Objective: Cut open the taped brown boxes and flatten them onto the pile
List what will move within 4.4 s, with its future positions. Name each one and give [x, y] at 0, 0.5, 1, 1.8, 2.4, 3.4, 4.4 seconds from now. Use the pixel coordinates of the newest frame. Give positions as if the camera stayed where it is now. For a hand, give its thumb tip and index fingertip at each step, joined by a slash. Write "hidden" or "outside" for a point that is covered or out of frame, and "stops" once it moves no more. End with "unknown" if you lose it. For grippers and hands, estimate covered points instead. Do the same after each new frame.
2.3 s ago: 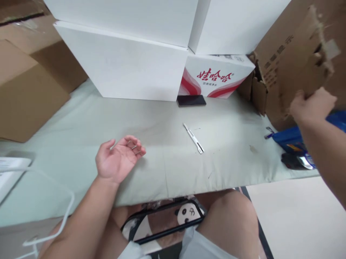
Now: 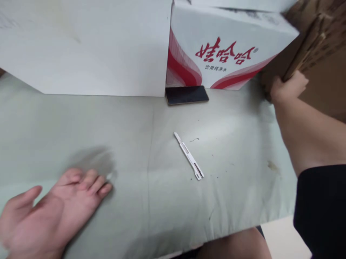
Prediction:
brown cardboard box with torn flaps: [303, 50] [327, 59] [330, 68] [337, 74] outside stops
right hand: [277, 79]/[282, 75] [289, 96]/[292, 95] [289, 101]/[292, 99] unknown

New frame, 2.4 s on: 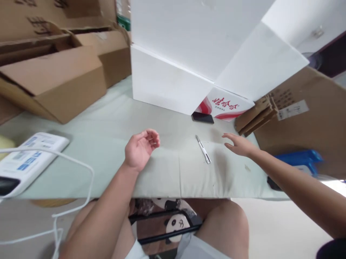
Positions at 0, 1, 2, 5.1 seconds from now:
small taped brown box with tabbed flaps: [58, 83] [123, 97] [144, 163] [153, 165]
left hand: [145, 133]/[155, 136] [66, 140]/[75, 150] [158, 139]/[157, 119] [161, 148]/[172, 142]
right hand: [224, 143]/[221, 138] [116, 91]/[114, 96] [191, 187]/[197, 170] [266, 257]/[232, 251]

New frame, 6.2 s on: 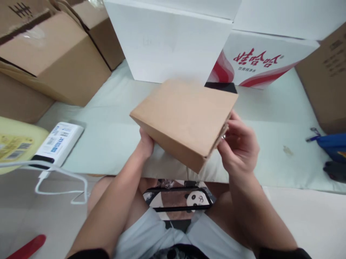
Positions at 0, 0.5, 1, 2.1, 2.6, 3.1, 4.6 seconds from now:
silver utility knife: hidden hidden hidden [308, 114] [249, 155] [246, 155] [240, 156]
small taped brown box with tabbed flaps: [184, 122] [191, 120] [194, 132] [200, 137] [196, 136] stops
left hand: [146, 122]/[152, 115] [160, 121]/[174, 125] [170, 134]/[167, 144] [191, 148]/[202, 134] [193, 149]/[203, 135] [191, 148]/[203, 135] [192, 149]/[199, 137]
right hand: [213, 142]/[222, 122] [215, 144]/[217, 108] [213, 135]/[203, 123] [267, 123]/[274, 101] [218, 141]/[212, 135] [214, 142]/[221, 136] [210, 140]/[204, 139]

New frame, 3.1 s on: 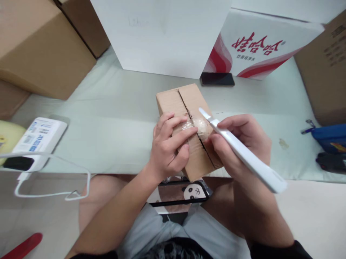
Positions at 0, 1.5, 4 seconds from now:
silver utility knife: [243, 151] [236, 152] [200, 134]
small taped brown box with tabbed flaps: [189, 131] [188, 131] [165, 103]
left hand: [185, 144]/[197, 130] [186, 145]/[193, 131] [99, 123]/[130, 106]
right hand: [209, 137]/[216, 131] [205, 135]/[199, 134] [200, 131]/[195, 121]

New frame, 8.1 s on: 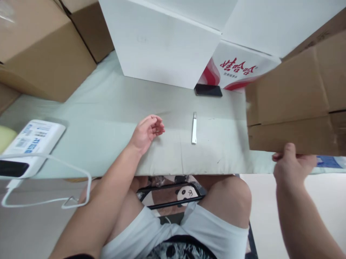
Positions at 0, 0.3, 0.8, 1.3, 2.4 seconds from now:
small taped brown box with tabbed flaps: [300, 101] [282, 95] [266, 90] stops
brown box with clear tape patch: [46, 52] [46, 52] [46, 52] [46, 52] [170, 130]
left hand: [158, 119]/[159, 121] [159, 120]/[160, 122] [156, 119]/[153, 125] [115, 111]/[119, 119] [67, 98]/[74, 105]

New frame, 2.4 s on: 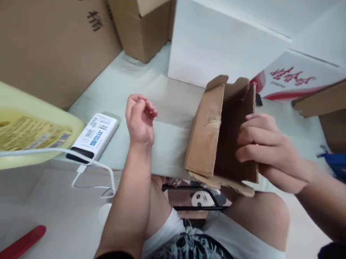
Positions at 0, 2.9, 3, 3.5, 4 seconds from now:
brown box with clear tape patch: [223, 137] [190, 94] [200, 97] [209, 105] [221, 122]
left hand: [146, 96]/[145, 102] [181, 106]/[186, 110] [187, 105]/[193, 116] [202, 113]/[202, 121] unknown
right hand: [250, 160]/[241, 162] [269, 168]/[251, 135] [270, 169]/[262, 137] [284, 171]/[286, 140] [261, 161]/[263, 150]

